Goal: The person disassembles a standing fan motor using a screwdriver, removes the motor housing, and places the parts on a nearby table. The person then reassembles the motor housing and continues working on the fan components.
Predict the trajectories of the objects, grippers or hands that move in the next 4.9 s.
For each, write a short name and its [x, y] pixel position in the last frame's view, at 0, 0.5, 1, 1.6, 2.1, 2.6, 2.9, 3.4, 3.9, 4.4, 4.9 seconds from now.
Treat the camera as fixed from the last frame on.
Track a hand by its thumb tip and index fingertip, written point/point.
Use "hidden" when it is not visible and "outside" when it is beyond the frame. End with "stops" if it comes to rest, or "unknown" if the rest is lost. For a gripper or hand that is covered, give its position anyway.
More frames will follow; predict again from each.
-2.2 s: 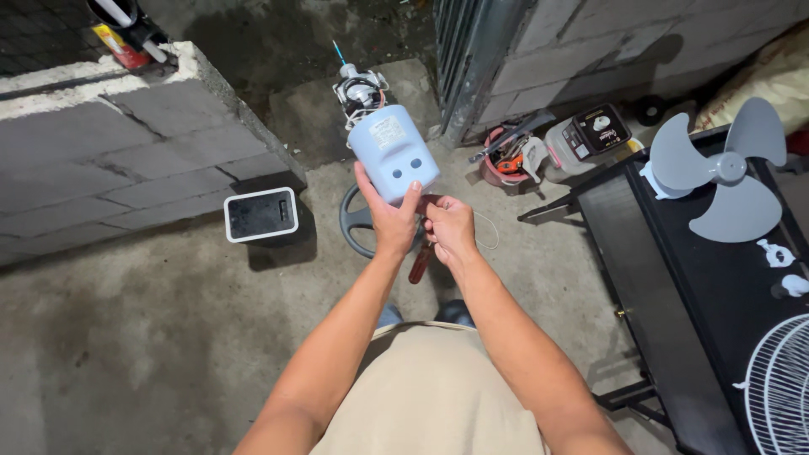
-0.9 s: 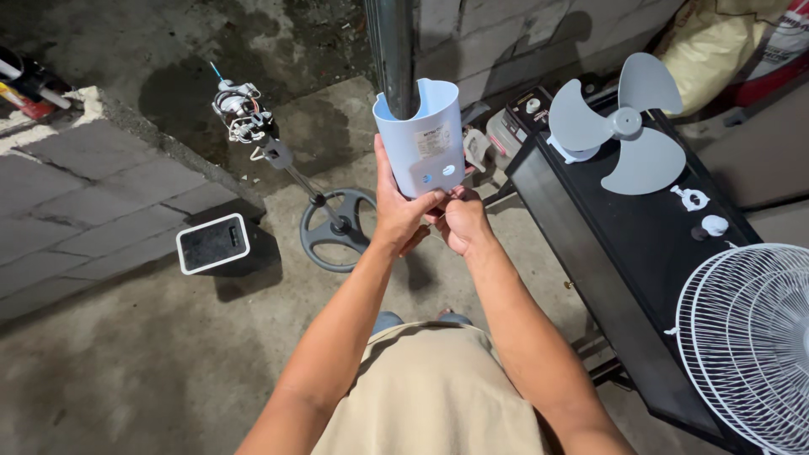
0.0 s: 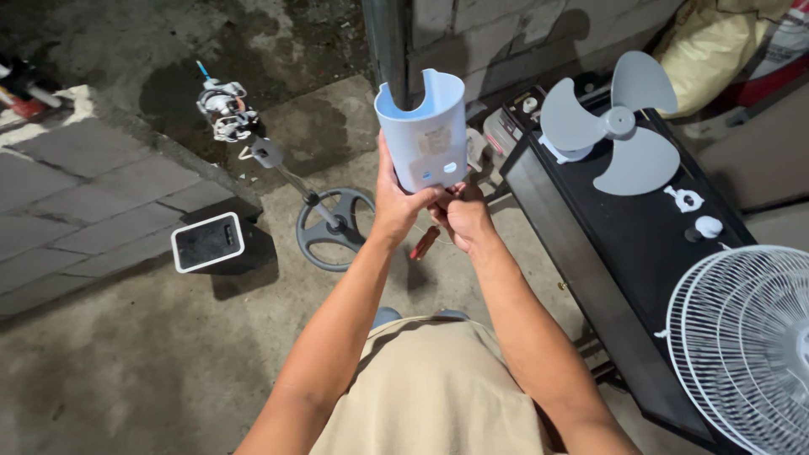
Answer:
light blue plastic motor housing: [423, 133] [478, 140] [566, 185] [606, 207] [606, 223] [624, 237] [645, 253] [658, 270] [674, 269] [644, 269] [644, 269]
red-handled screwdriver: [430, 235] [495, 240] [581, 271] [659, 268] [645, 268] [680, 260] [718, 260] [735, 236] [718, 217] [638, 197] [592, 207]
left hand: [439, 192]/[390, 120] [496, 170]/[470, 139] [588, 192]/[553, 178] [668, 199]/[624, 191] [679, 215]/[636, 193] [700, 225]/[661, 188] [710, 255]/[708, 207] [740, 280]/[741, 230] [772, 273]/[748, 216] [638, 222]/[630, 208] [590, 215]/[585, 213]
right hand: [429, 188]/[431, 192] [511, 191]/[505, 185] [618, 217]/[624, 221] [701, 226]/[708, 229] [690, 222]/[695, 233] [732, 232]/[733, 227] [769, 240]/[776, 228] [789, 208]/[793, 196] [786, 194]/[780, 185] [682, 168]/[677, 162] [625, 196]/[650, 183]

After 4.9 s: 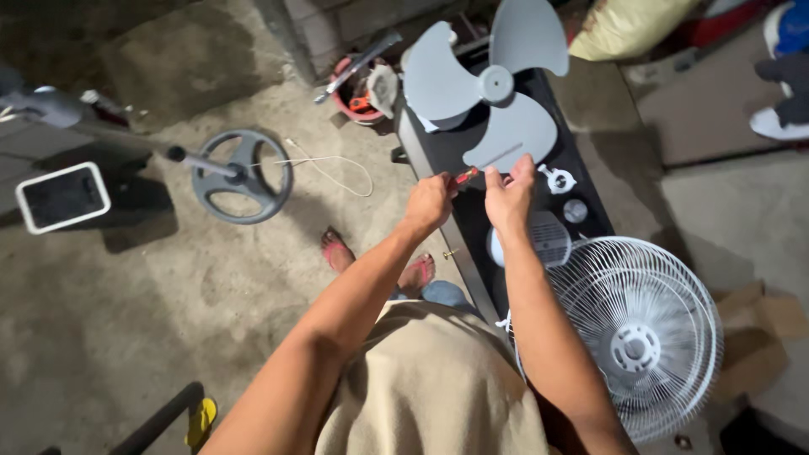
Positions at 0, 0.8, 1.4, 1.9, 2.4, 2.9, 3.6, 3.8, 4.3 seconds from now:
red-handled screwdriver: [473, 174] [486, 188] [469, 171] stops
standing fan with exposed motor: [38, 106] [38, 106] [38, 106] [38, 106] [38, 106] [38, 106] outside outside outside
left hand: [453, 190]/[451, 187] [464, 198]/[472, 178] [432, 185]/[421, 158] [303, 163]/[283, 142] [162, 156]/[139, 140] [68, 118]/[17, 116] [33, 79]/[26, 82] [29, 72]/[10, 71] [26, 78]/[15, 70]
right hand: [489, 169]/[521, 154] [505, 176]/[521, 163] [456, 171]/[466, 159] [335, 152]/[343, 140] [196, 140]/[204, 128] [121, 99]/[128, 90] [36, 41]/[34, 37] [16, 30]/[11, 33] [17, 26]/[6, 23]

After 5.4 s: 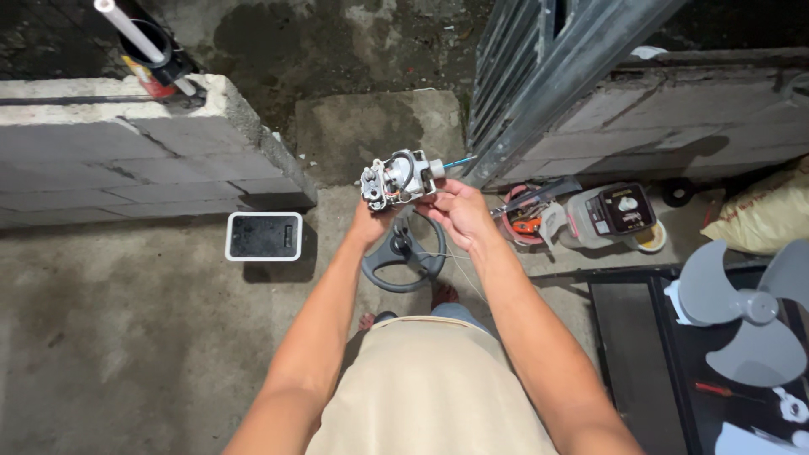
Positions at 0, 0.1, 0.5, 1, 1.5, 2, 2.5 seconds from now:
standing fan with exposed motor: [399, 178] [401, 181] [388, 181] [359, 176] [345, 175] [351, 155] [331, 161]
left hand: [406, 202]/[395, 175] [408, 203]/[395, 180] [413, 217]/[378, 197] [392, 197]/[380, 192] [382, 201]/[362, 193] [386, 188]/[370, 193] [344, 194]/[365, 185]
right hand: [435, 199]/[425, 182] [437, 200]/[428, 182] [424, 198]/[412, 188] [402, 188]/[390, 184] [395, 183]/[388, 180] [385, 176]/[385, 189] [370, 182]/[372, 190]

